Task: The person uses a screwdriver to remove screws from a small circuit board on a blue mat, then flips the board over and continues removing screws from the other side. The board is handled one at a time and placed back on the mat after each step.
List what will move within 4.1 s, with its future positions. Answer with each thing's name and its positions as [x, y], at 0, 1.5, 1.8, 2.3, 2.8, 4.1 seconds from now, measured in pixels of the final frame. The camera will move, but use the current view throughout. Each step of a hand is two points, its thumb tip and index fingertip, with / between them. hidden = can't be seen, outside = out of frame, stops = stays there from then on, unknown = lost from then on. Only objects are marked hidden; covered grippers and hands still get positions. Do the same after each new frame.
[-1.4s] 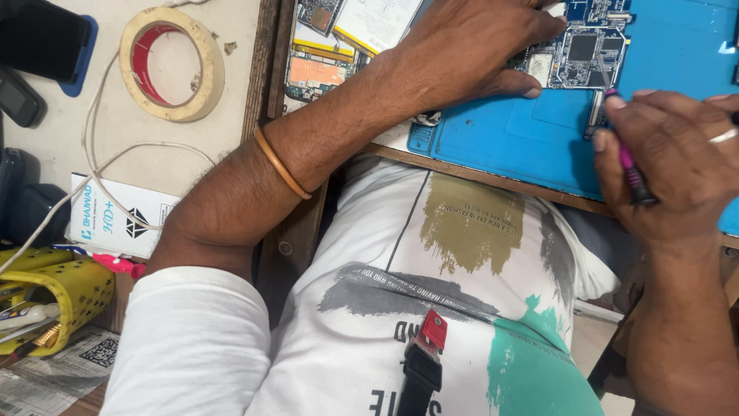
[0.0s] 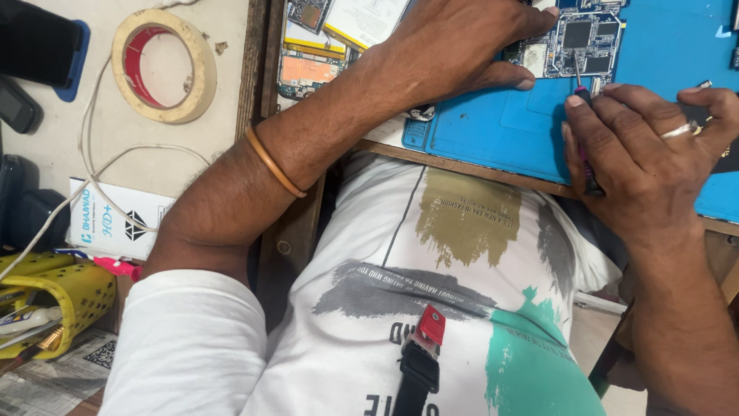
blue L-shaped circuit board: [573, 40] [610, 25] [629, 41] [632, 51] [570, 10] [578, 44]
pink and black screwdriver: [584, 133] [692, 139] [720, 146] [736, 140] outside [705, 123]
left hand: [527, 88]/[547, 18] [558, 55]/outside [574, 74]/[661, 15] [569, 84]/[652, 23] [520, 58]/outside [532, 124]/[539, 18]
right hand: [575, 124]/[577, 107] [644, 144]/[672, 107] [692, 143]/[703, 119] [722, 141]/[725, 122] [697, 127]/[733, 90] [689, 138]/[695, 117]

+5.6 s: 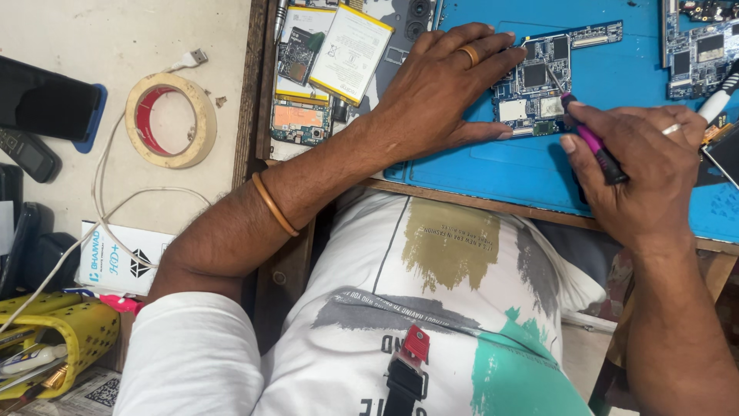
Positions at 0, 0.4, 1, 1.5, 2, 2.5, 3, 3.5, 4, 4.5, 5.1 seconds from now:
pink and black screwdriver: [587, 131] [582, 132] [561, 167] [605, 147] [615, 143] [600, 146] [590, 135] [588, 141] [586, 132] [596, 132] [588, 145]
right hand: [570, 142]/[578, 119] [569, 146]/[573, 124] [548, 167]/[550, 145] [593, 145]/[588, 130] [597, 134]/[594, 122] [590, 146]/[586, 133] [580, 141]/[580, 125] [581, 148]/[581, 132] [590, 154]/[587, 138] [593, 151]/[586, 132] [583, 147]/[581, 134]

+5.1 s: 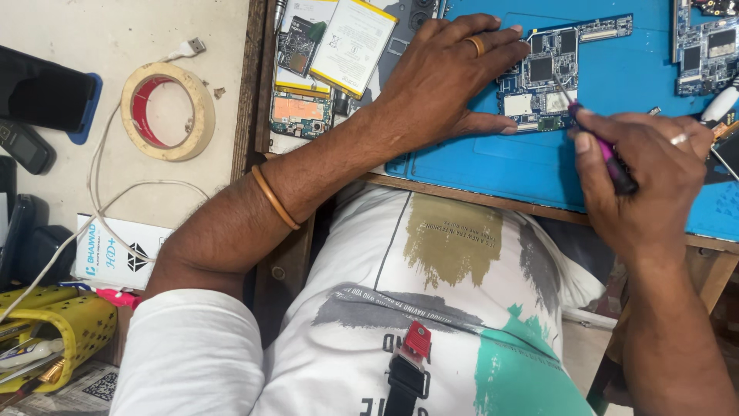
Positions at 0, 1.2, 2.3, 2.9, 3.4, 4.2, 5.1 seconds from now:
blue L-shaped circuit board: [540, 76] [551, 86] [568, 70] [566, 79] stops
pink and black screwdriver: [593, 138] [635, 143] [625, 185] [603, 155] [588, 139] [596, 156] [594, 154]
left hand: [507, 133]/[518, 49] [519, 148]/[528, 54] [525, 114]/[520, 73] [521, 121]/[517, 95] [518, 122]/[512, 99] stops
right hand: [588, 139]/[586, 126] [618, 148]/[625, 136] [604, 169]/[608, 165] [591, 150]/[594, 146] [575, 141]/[579, 136] [583, 138]/[581, 133] [590, 133]/[583, 130]

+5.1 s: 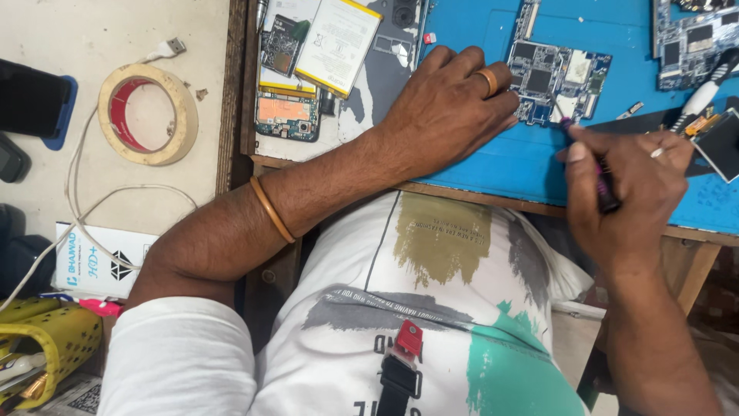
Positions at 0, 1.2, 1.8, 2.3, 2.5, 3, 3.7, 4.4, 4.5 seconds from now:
blue L-shaped circuit board: [554, 81] [552, 83] [548, 78] [551, 78] [549, 80] [561, 88] [547, 50] [539, 50] [534, 54]
pink and black screwdriver: [587, 156] [589, 161] [578, 131] [587, 151] [584, 132] [610, 202] [596, 150] [588, 125] [588, 124]
left hand: [508, 123]/[501, 102] [509, 121]/[500, 102] [511, 121]/[501, 101] [510, 121]/[502, 99] [512, 121]/[502, 99] [503, 72]/[554, 33] [519, 112]/[517, 71] [508, 115]/[504, 91] [508, 115]/[502, 92]
right hand: [583, 135]/[575, 132] [586, 141]/[577, 140] [573, 135]/[570, 131] [578, 134]/[566, 130] [578, 126]/[571, 116] [589, 195]/[578, 180] [580, 151]/[593, 125] [584, 117]/[576, 100] [581, 116]/[572, 104]

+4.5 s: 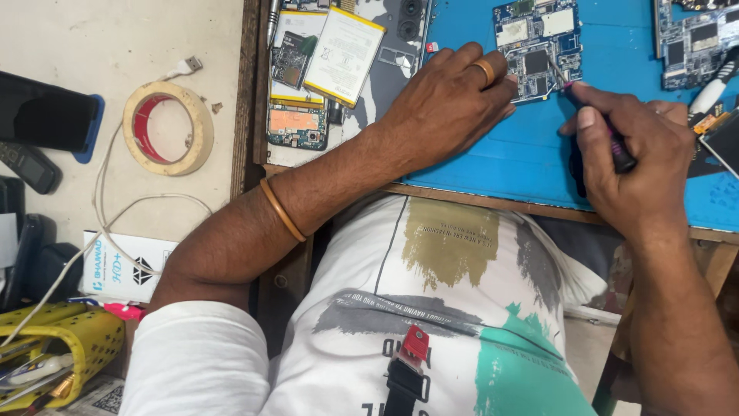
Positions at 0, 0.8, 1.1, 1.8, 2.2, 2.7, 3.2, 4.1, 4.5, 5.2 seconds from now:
blue L-shaped circuit board: [537, 51] [537, 46] [542, 72] [542, 71] [540, 72] [533, 71] [543, 70] stops
pink and black screwdriver: [593, 119] [595, 126] [610, 156] [591, 139] [590, 141] [583, 157] [591, 139] [598, 156] [606, 153] [603, 150]
left hand: [512, 112]/[505, 90] [510, 109]/[508, 84] [494, 131]/[504, 101] [507, 132]/[512, 51] [506, 131]/[512, 49] [500, 129]/[503, 49] [506, 129]/[510, 50] stops
right hand: [586, 111]/[577, 100] [592, 115]/[582, 99] [599, 146]/[594, 129] [581, 130]/[575, 120] [584, 138]/[575, 119] [576, 139]/[566, 121] [579, 128]/[570, 110] [593, 148]/[585, 133] [605, 134]/[587, 124] [601, 136]/[585, 124]

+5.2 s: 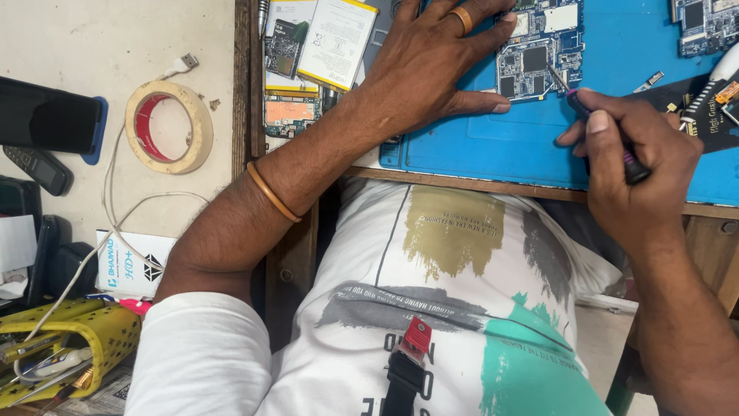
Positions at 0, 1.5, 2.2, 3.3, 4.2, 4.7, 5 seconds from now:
right hand: [596, 113]/[581, 102] [581, 102]/[569, 99] [593, 103]/[578, 91] [589, 112]/[578, 100] [608, 106]/[592, 100] [606, 98]/[590, 87] [597, 108]/[583, 95]

